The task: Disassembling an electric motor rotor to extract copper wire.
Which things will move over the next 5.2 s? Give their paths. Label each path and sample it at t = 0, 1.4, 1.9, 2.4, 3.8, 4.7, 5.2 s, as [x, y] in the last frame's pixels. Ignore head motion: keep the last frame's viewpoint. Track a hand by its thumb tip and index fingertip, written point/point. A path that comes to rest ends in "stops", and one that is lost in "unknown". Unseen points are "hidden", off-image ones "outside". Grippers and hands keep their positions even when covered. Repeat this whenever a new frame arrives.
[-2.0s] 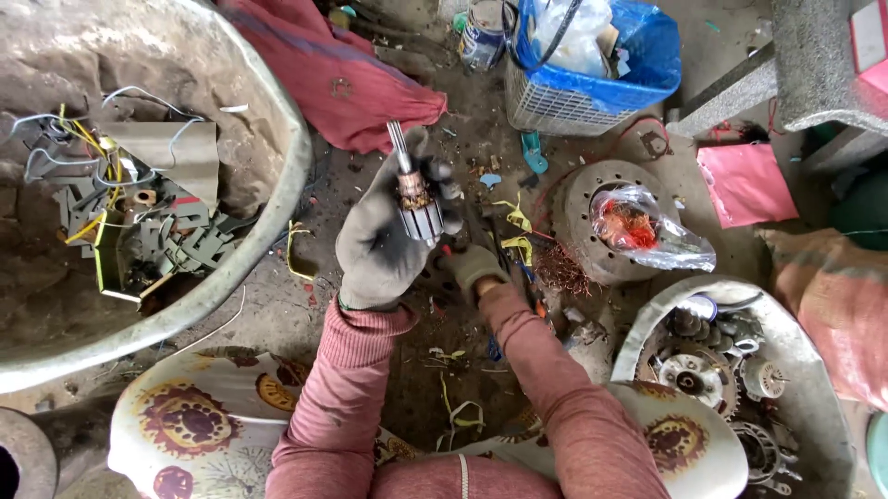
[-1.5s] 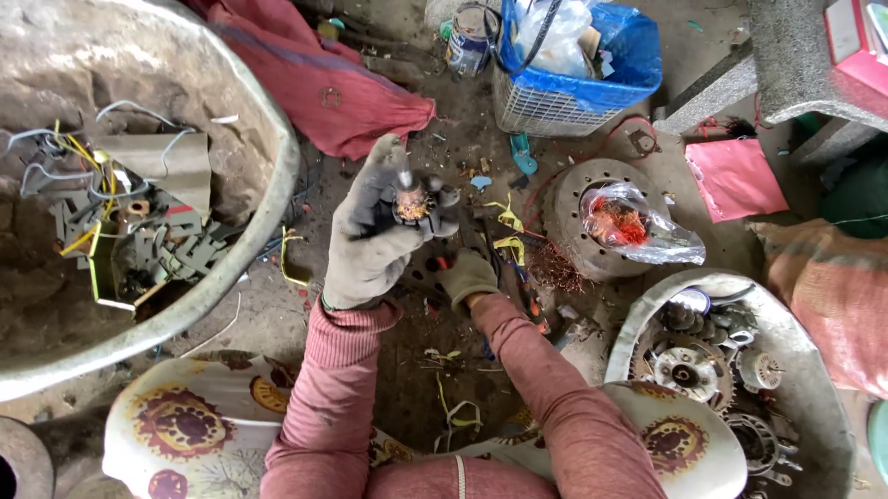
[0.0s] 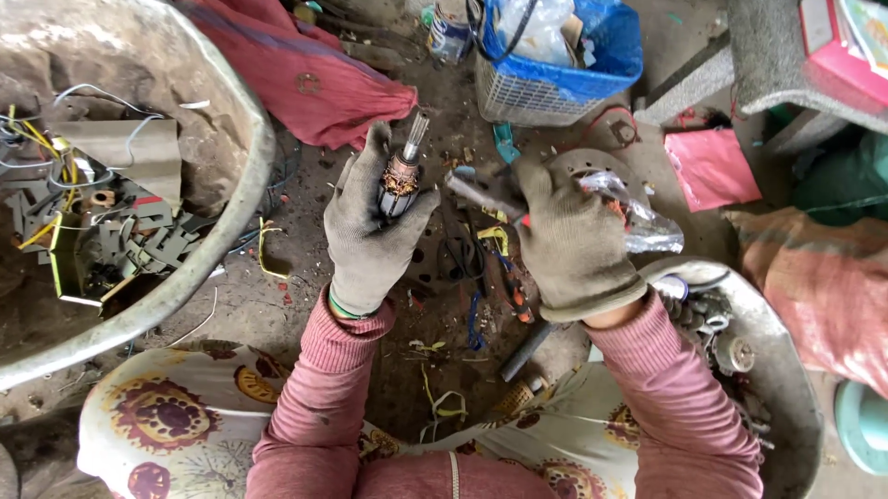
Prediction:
motor rotor with copper windings: [401, 177] [390, 174] [387, 189] [400, 201] [417, 197] [381, 198] [389, 213]
red-handled pliers: [502, 208] [484, 215] [498, 216] [489, 221] [471, 238] [484, 239] [490, 225]
left hand: [429, 196]/[378, 132] [404, 180]/[359, 135] [417, 232]/[400, 147] [411, 251]/[426, 163] [404, 187]/[413, 159] [326, 186]/[378, 161] [367, 252]/[411, 145]
right hand: [533, 214]/[539, 178] [498, 203]/[517, 207] [517, 220]/[523, 195] [530, 221]/[524, 188] [472, 245]/[490, 227] [480, 244]/[485, 205] [514, 229]/[509, 197]

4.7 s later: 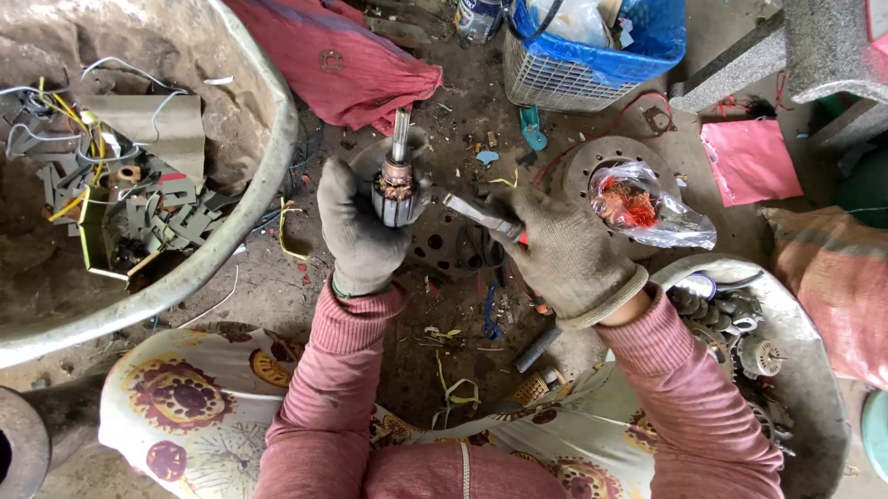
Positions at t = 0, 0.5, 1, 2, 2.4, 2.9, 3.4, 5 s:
motor rotor with copper windings: [397, 180] [405, 196] [409, 209] [422, 176] [401, 173] [377, 170] [387, 175] [427, 199]
red-handled pliers: [502, 226] [509, 212] [497, 220] [487, 230] [488, 240] [493, 253] [500, 260] [518, 240]
left hand: [341, 166]/[395, 141] [380, 236]/[430, 125] [377, 217]/[436, 133] [448, 172]/[425, 130] [414, 146]/[411, 113] [327, 140]/[383, 118] [343, 140]/[390, 129] [395, 172]/[421, 129]
right hand: [497, 231]/[505, 191] [534, 217]/[531, 184] [537, 228]/[522, 181] [497, 236]/[505, 207] [487, 250]/[498, 237] [479, 261]/[493, 251] [507, 273]/[518, 251] [530, 244]/[535, 203]

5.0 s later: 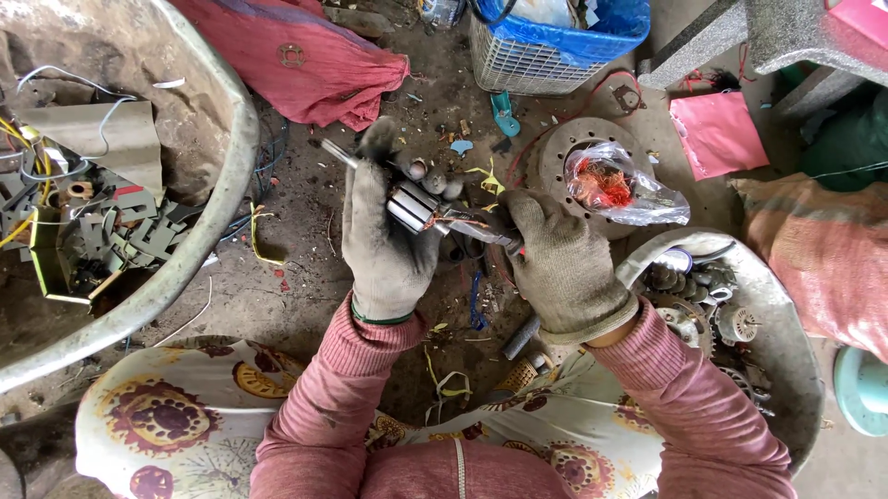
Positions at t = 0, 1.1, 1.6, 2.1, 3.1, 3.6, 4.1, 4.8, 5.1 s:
motor rotor with copper windings: [398, 198] [398, 182] [402, 196] [389, 179] [431, 201] [427, 217] [396, 245] [416, 171] [339, 146]
red-handled pliers: [497, 234] hidden hidden hidden hidden hidden hidden [429, 243] [429, 243]
left hand: [361, 172]/[387, 123] [359, 157]/[383, 150] [392, 175]/[405, 154] [394, 167]/[368, 130] [419, 165]/[433, 153] [417, 190]/[434, 148] [289, 211]/[431, 151] [427, 188]/[427, 157] [355, 150]/[356, 129]
right hand: [510, 237]/[512, 195] [479, 177]/[479, 149] [443, 216]/[438, 208] [463, 201]/[450, 199] [489, 213]/[479, 203] [459, 282]/[445, 276] [453, 246]/[468, 206] [460, 150]/[463, 124] [442, 243]/[449, 226]

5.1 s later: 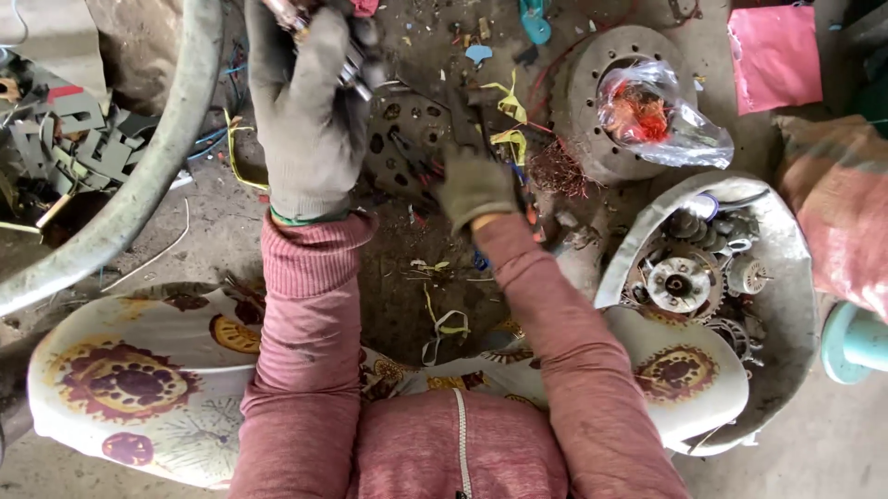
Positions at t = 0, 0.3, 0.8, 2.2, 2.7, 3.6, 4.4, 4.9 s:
motor rotor with copper windings: [316, 39] [380, 64] [374, 98] [417, 128] [385, 110] [417, 103] [404, 95] [377, 71]
red-handled pliers: [420, 166] [421, 171] hidden [568, 196] [574, 159] [550, 151] [508, 166] [551, 127]
left hand: [338, 46]/[339, 15] [326, 33]/outside [309, 55]/[414, 8] [445, 134]/[451, 82] [327, 27]/[449, 44] [313, 34]/[421, 3] [360, 62]/[411, 55] [284, 37]/[401, 4]
right hand: [439, 172]/[447, 152] [425, 185]/[442, 153] [581, 71]/[535, 24] [511, 173]/[522, 148] [546, 163]/[544, 102] [519, 160]/[548, 121] [473, 176]/[489, 145] [519, 149]/[522, 103]

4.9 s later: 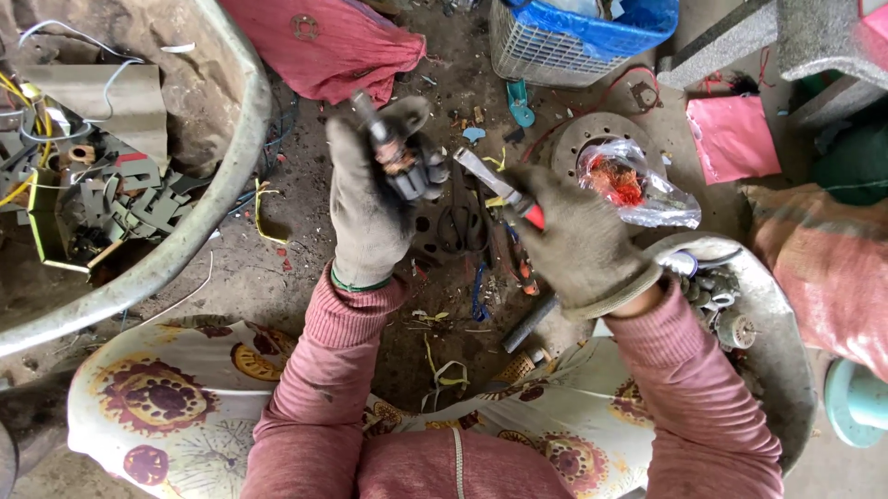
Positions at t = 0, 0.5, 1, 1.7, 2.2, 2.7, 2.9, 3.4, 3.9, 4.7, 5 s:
motor rotor with copper windings: [394, 155] [431, 153] [425, 160] [424, 136] [401, 178] [407, 191] [413, 192] [416, 157] [405, 138] [415, 137] [397, 131]
red-handled pliers: [512, 194] [500, 190] [484, 211] [465, 230] [505, 238] [493, 240] [486, 243] [499, 211] [495, 220] [465, 240] [473, 225]
left hand: [327, 134]/[414, 108] [415, 147]/[435, 125] [457, 158]/[437, 141] [405, 123]/[425, 136] [325, 140]/[431, 126] [320, 145]/[448, 132] [326, 151]/[441, 144] [361, 133]/[435, 112] [367, 125]/[424, 100] [376, 132]/[415, 104] [401, 155]/[396, 109]
right hand: [511, 213]/[511, 177] [522, 206]/[526, 148] [494, 233]/[513, 193] [468, 287]/[457, 270] [493, 289]/[498, 275] [483, 290]/[474, 253] [482, 292]/[482, 257] [484, 259]/[487, 245] [484, 275]/[476, 262] [476, 304]/[458, 292] [499, 292]/[457, 276]

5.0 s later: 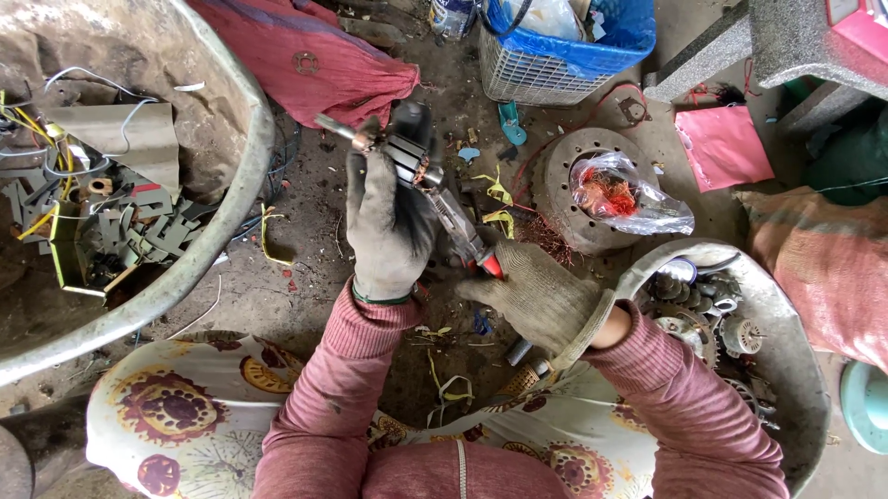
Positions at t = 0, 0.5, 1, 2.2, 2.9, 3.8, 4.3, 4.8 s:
motor rotor with copper windings: [393, 152] [399, 185] [391, 196] [388, 205] [412, 191] [402, 192] [422, 205] [396, 168]
red-handled pliers: [469, 238] [457, 257] [475, 259] [471, 299] [501, 259] [503, 258] [519, 252] [560, 297]
left hand: [397, 174]/[392, 133] [363, 150]/[395, 156] [370, 158]/[396, 173] [362, 170]/[405, 134] [369, 161]/[401, 156] [353, 174]/[372, 122] [436, 241]/[402, 129] [399, 213]/[393, 136]
right hand: [496, 302]/[455, 288] [450, 284]/[465, 258] [458, 302]/[455, 263] [469, 300]/[469, 276] [480, 310]/[468, 292] [488, 307]/[471, 291] [498, 299]/[485, 283] [561, 342]/[541, 303]

